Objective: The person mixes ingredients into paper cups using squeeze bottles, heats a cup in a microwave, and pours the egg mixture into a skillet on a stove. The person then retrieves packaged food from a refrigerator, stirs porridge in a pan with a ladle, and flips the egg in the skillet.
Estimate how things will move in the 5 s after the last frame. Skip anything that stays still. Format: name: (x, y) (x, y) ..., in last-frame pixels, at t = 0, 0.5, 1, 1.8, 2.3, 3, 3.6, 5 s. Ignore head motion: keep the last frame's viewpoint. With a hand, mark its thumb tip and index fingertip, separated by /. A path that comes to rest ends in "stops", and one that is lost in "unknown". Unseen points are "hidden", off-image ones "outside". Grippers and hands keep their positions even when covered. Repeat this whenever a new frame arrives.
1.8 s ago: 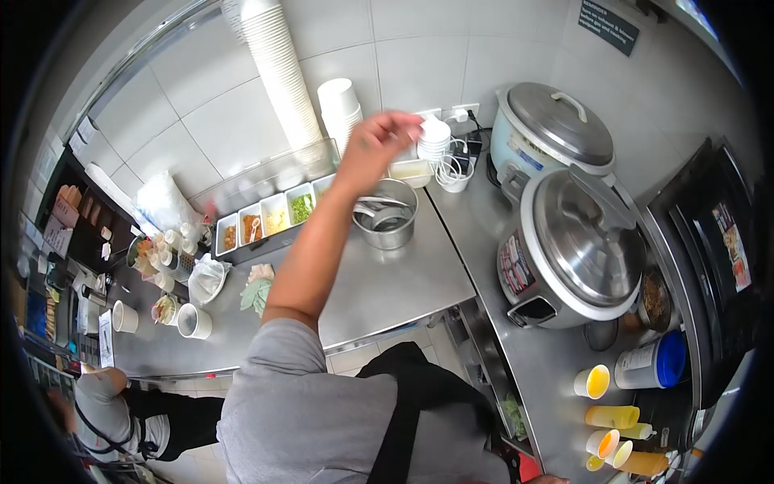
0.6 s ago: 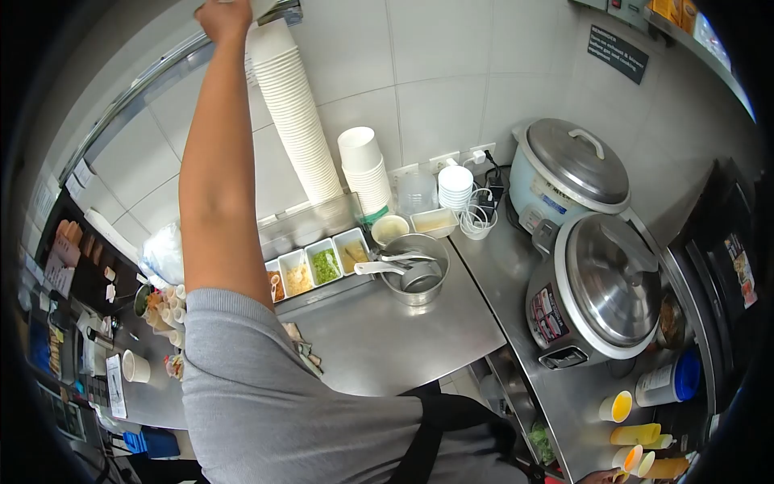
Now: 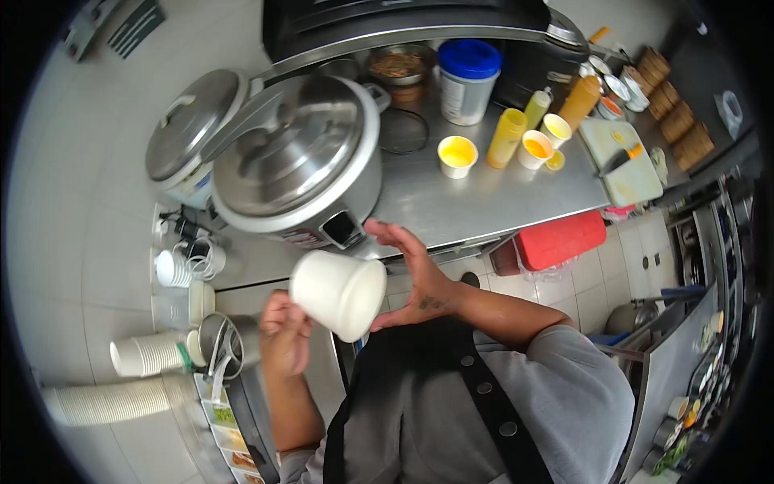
white paper cup: (337, 293) (469, 204) (476, 185) (483, 147) (478, 150) (479, 151) (485, 156) hidden
yellow squeeze bottle without cap: (507, 138) (507, 138) (505, 133) (539, 113) (531, 107) (528, 104) (535, 104) (519, 66)
left hand: (290, 305)/(290, 300) (471, 238)/(447, 184) (498, 208)/(465, 179) (492, 178)/(468, 129) (487, 181)/(463, 131) (490, 180)/(463, 133) (494, 185)/(467, 138) unknown
right hand: (379, 326)/(388, 222) (490, 232)/(489, 175) (499, 141)/(516, 123) (548, 121)/(527, 94) (536, 113)/(515, 94) (538, 113)/(512, 86) (540, 109)/(517, 89) (517, 83)/(486, 70)

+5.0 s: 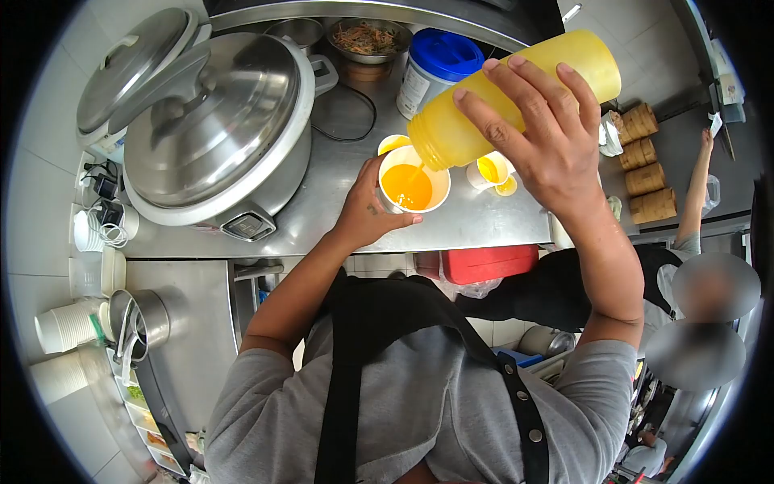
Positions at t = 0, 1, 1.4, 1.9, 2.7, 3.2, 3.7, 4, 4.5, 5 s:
white paper cup: hidden (407, 176) (407, 172) (404, 174) (405, 164) (389, 167) (425, 201) (427, 207) (441, 206) (441, 206)
yellow squeeze bottle without cap: (514, 99) (513, 75) (515, 72) (468, 108) (461, 140) (480, 129) (493, 130) (480, 154) (487, 151) (486, 163)
right hand: (501, 120)/(465, 94) (486, 103)/(447, 79) (486, 109)/(445, 84) (454, 143)/(422, 122) (461, 167)/(472, 118) (467, 144)/(481, 119) (488, 151)/(467, 132) (470, 177)/(447, 158) (470, 189)/(452, 170) (473, 192)/(492, 162)

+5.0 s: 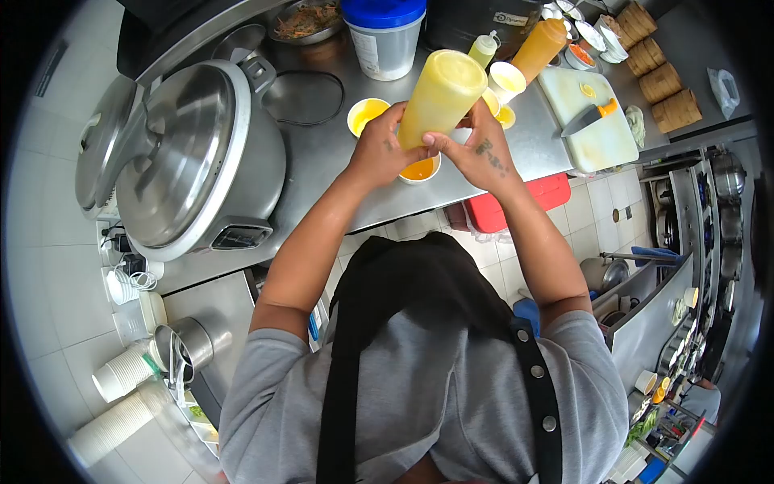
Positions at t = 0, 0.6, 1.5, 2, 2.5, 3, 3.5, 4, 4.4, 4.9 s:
white paper cup: (420, 168) (420, 168) (420, 168) (420, 168) (420, 168) (423, 155) (458, 140) (537, 129) (585, 110) (617, 73)
yellow squeeze bottle without cap: (440, 99) (444, 96) (460, 189) (455, 53) (440, 50) stops
left hand: (439, 152)/(428, 111) (442, 144)/(429, 114) (439, 174)/(469, 159) (404, 186)/(385, 139) (413, 205)/(382, 161) (426, 187)/(398, 146) (453, 174)/(430, 136) (356, 131)/(331, 130) (402, 109)/(387, 104) outside
right hand: (430, 137)/(446, 96) (431, 133)/(451, 94) (465, 204)/(451, 174) (445, 77)/(459, 46) (438, 77)/(458, 65) (463, 160)/(465, 149) (469, 166)/(472, 144) (542, 159)/(541, 151) (591, 146)/(593, 141) (628, 119)/(629, 118)

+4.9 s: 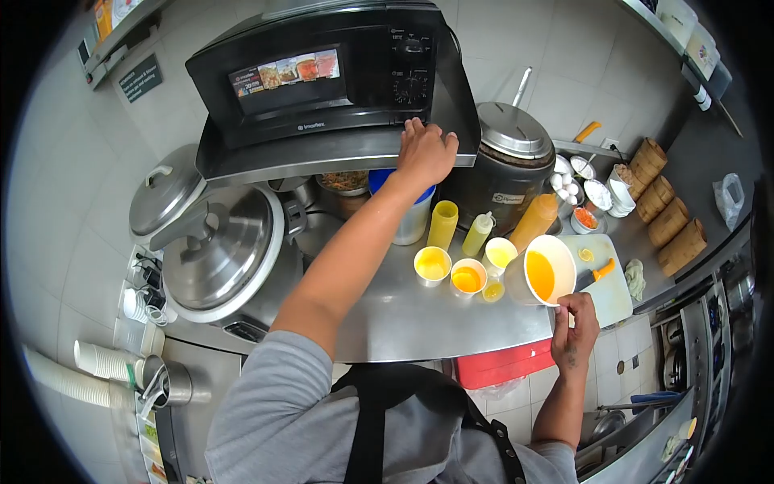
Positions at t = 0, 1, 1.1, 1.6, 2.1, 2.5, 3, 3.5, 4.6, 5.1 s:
white paper cup: (543, 271) (279, 74) (277, 69) (267, 59) hidden hidden hidden hidden hidden hidden
black microwave door: (290, 87) (175, 186) (175, 185) (250, 124) (292, 82) (292, 82) (292, 82) (292, 82) hidden hidden
left hand: (451, 135)/(434, 131) (205, 305)/(157, 290) (196, 305)/(157, 285) (295, 235)/(287, 214) (404, 103)/(389, 92) (417, 90)/(410, 83) (419, 90)/(414, 81) (483, 336)/(482, 330) (553, 391)/(549, 390) (606, 357)/(602, 355)
right hand: (564, 304)/(563, 304) (312, 69)/(313, 66) (301, 64)/(303, 61) (363, 191)/(374, 180) (552, 378)/(558, 376) (552, 412)/(560, 409) (549, 436)/(557, 435) (509, 463)/(517, 461) (613, 457)/(619, 456) (663, 407)/(665, 408)

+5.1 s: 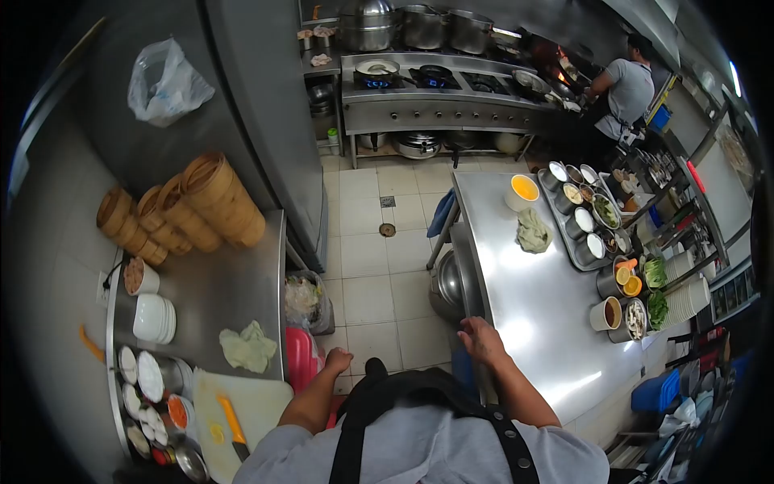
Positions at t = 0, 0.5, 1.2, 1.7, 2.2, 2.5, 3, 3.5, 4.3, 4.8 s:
white paper tub of beaten egg: (522, 191) (522, 191) (525, 192) (494, 122) (438, 73) (441, 63) (448, 52) stops
left hand: (353, 357)/(350, 360) (340, 291)/(340, 297) (348, 211)/(347, 214) (420, 98)/(420, 102) (432, 66)/(428, 71) (436, 56)/(433, 60) (419, 39)/(417, 43) (384, 138)/(384, 146) (382, 140)/(383, 145) (382, 145)/(383, 148)
right hand: (462, 335)/(466, 324) (443, 251)/(445, 247) (530, 197)/(525, 203) (500, 125)/(496, 128) (450, 68)/(451, 72) (451, 58)/(452, 65) (457, 46)/(458, 50) (456, 43)/(460, 48) (450, 43)/(457, 48) (449, 43)/(452, 48)

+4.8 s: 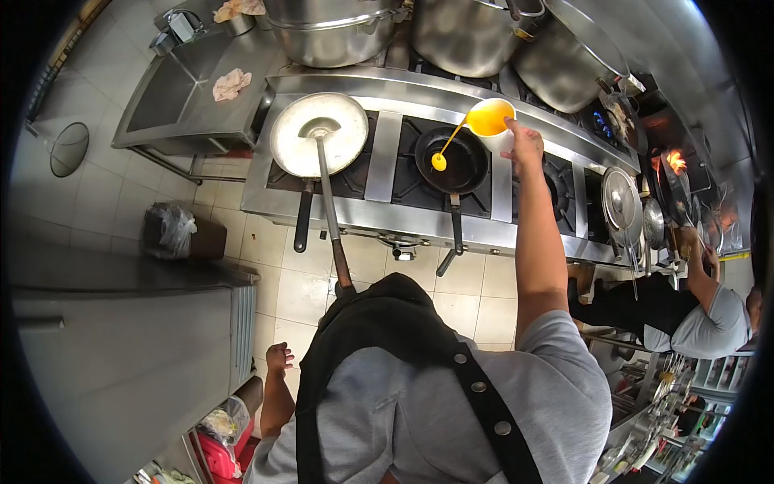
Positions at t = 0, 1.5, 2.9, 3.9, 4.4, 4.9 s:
white paper tub of beaten egg: (492, 123) (507, 125) (491, 147) (492, 146) (549, 278) outside
left hand: (285, 344)/(287, 345) (282, 346)/(285, 347) (287, 341)/(291, 344) (274, 313)/(276, 316) (254, 298)/(254, 298) (310, 292)/(308, 289)
right hand: (509, 119)/(512, 130) (521, 121)/(529, 134) (507, 147)/(511, 154) (511, 151)/(502, 152) (552, 310)/(546, 287) outside

